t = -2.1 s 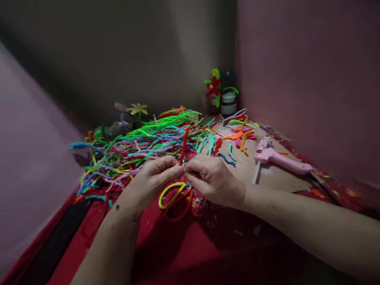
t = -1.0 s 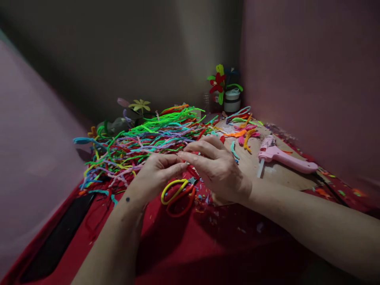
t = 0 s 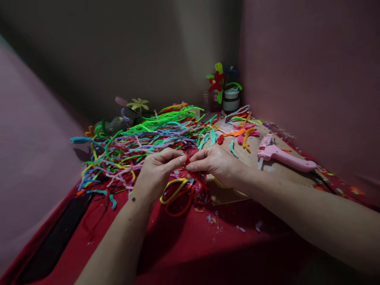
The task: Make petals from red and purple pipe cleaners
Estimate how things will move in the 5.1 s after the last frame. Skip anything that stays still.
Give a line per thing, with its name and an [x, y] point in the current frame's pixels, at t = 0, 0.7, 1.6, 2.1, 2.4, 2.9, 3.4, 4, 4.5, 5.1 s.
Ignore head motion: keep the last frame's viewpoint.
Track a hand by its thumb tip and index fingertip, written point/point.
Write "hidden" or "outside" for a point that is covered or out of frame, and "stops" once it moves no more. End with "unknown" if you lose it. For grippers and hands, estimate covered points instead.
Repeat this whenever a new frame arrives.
red pipe cleaner: [189, 162] [190, 152] [187, 153] [189, 155] [190, 154] [191, 157] [190, 155] [193, 151] [195, 155] [195, 155]
left hand: [187, 159]/[188, 160] [194, 166]/[191, 167] [184, 155]/[182, 154] [190, 159]/[188, 159] [190, 163]/[187, 162] [197, 169]/[194, 171] [197, 166]/[187, 171] [200, 166]/[198, 169] [198, 177]/[198, 179] [196, 171]/[197, 160]
right hand: [187, 169]/[191, 174] [191, 154]/[194, 157] [189, 161]/[194, 161] [191, 163]/[195, 163] [193, 163]/[196, 164] [190, 163]/[195, 164] [192, 160]/[198, 161] [192, 152]/[202, 154] [195, 155]/[204, 155] [192, 154]/[200, 155]

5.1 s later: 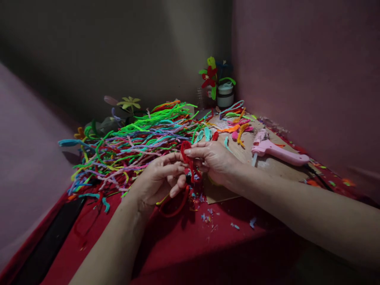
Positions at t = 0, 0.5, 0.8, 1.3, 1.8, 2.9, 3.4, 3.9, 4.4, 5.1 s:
left hand: [189, 170]/[189, 159] [192, 168]/[186, 171] [187, 158]/[185, 162] [188, 162]/[186, 163] [186, 158]/[183, 158] [188, 159]/[182, 155] [185, 159]/[184, 154] [191, 163]/[192, 159] [189, 169]/[188, 169] [181, 156]/[177, 158]
right hand: [184, 153]/[192, 154] [186, 155]/[192, 159] [187, 155]/[192, 156] [187, 147]/[192, 153] [185, 155]/[188, 151] [184, 155]/[186, 158] [184, 150]/[188, 161] [182, 147]/[188, 153] [186, 146]/[191, 152] [182, 158]/[182, 164]

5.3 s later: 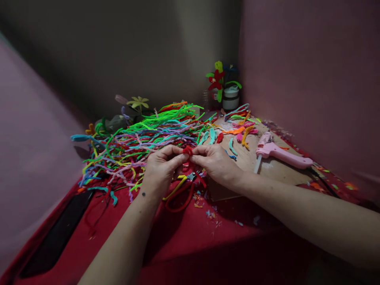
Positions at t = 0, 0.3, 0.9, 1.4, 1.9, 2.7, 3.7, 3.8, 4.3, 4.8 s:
red pipe cleaner: [188, 152] [188, 153] [189, 159] [189, 159] [195, 151] [193, 145] [192, 144] [193, 144] [189, 157] [186, 166]
left hand: [189, 155]/[185, 155] [187, 153]/[186, 150] [185, 156]/[187, 157] [188, 158]/[189, 162] [187, 161]/[187, 169] [194, 151]/[195, 153] [192, 152]/[193, 154] [193, 152]/[193, 152] [187, 153]/[190, 149] [185, 157]/[185, 162]
right hand: [190, 158]/[190, 164] [190, 157]/[188, 163] [191, 166]/[193, 169] [186, 169]/[190, 173] [190, 153]/[196, 159] [193, 148]/[198, 154] [192, 152]/[192, 153] [190, 151]/[189, 151] [183, 166]/[188, 171] [185, 176]/[192, 179]

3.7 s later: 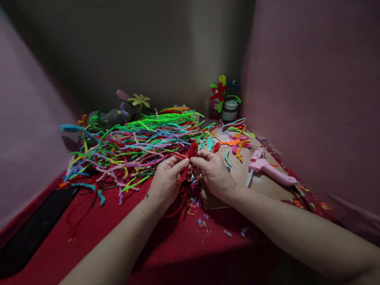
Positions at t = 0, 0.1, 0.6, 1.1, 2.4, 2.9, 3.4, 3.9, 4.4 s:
red pipe cleaner: [192, 153] [193, 153] [187, 165] [183, 173] [186, 168] [186, 168] [186, 170] [193, 159] [198, 153]
left hand: [192, 160]/[191, 162] [192, 160]/[191, 160] [187, 161]/[189, 157] [184, 164]/[183, 169] [186, 161]/[186, 160] [180, 155]/[179, 164] [184, 162]/[184, 164] [190, 167]/[185, 171] [199, 170]/[195, 172]
right hand: [191, 160]/[191, 161] [190, 159]/[188, 159] [181, 174]/[185, 179] [181, 182]/[188, 186] [184, 176]/[193, 183] [184, 176]/[193, 182] [183, 179]/[192, 185] [189, 163]/[195, 171] [193, 154]/[196, 160]

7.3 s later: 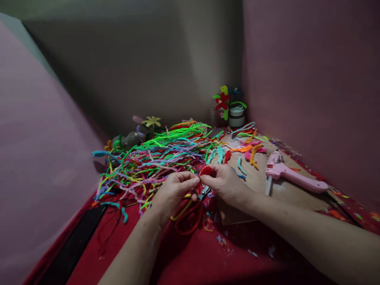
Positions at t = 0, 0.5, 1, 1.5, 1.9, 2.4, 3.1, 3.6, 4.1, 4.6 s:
red pipe cleaner: [205, 172] [208, 169] [206, 172] [210, 167] [213, 166] [196, 161] [207, 169] [227, 158] stops
left hand: [200, 180]/[199, 186] [200, 182]/[201, 183] [201, 179]/[203, 188] [198, 181]/[201, 184] [201, 181]/[201, 189] [196, 174]/[194, 180] [214, 155]/[211, 159] [167, 162]/[167, 165] [148, 161]/[151, 159] [164, 158]/[166, 157]
right hand: [202, 178]/[202, 183] [204, 178]/[208, 181] [202, 179]/[200, 184] [202, 173]/[207, 177] [202, 169]/[204, 173] unknown

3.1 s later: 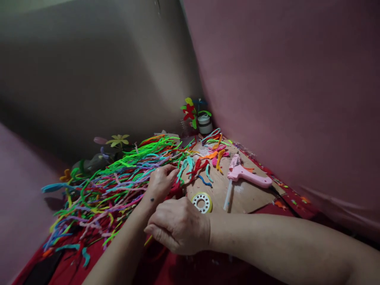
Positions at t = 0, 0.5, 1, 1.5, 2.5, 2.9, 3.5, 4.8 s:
red pipe cleaner: [177, 184] [196, 169] stops
red pipe cleaner: hidden hidden hidden hidden hidden [88, 192] [142, 187] [137, 193]
left hand: [181, 170]/[180, 173] [132, 185]/[135, 188] [112, 188]/[118, 183] [134, 179]/[137, 178] [123, 180]/[127, 180] [120, 183]/[125, 183] [138, 202]/[146, 198] [124, 197]/[128, 198]
right hand: [146, 233]/[153, 232] [148, 237]/[154, 242] [151, 237]/[156, 244] [152, 235]/[160, 243] [152, 236]/[156, 242] [153, 234]/[157, 241] [156, 199]/[154, 205] [150, 184]/[146, 186]

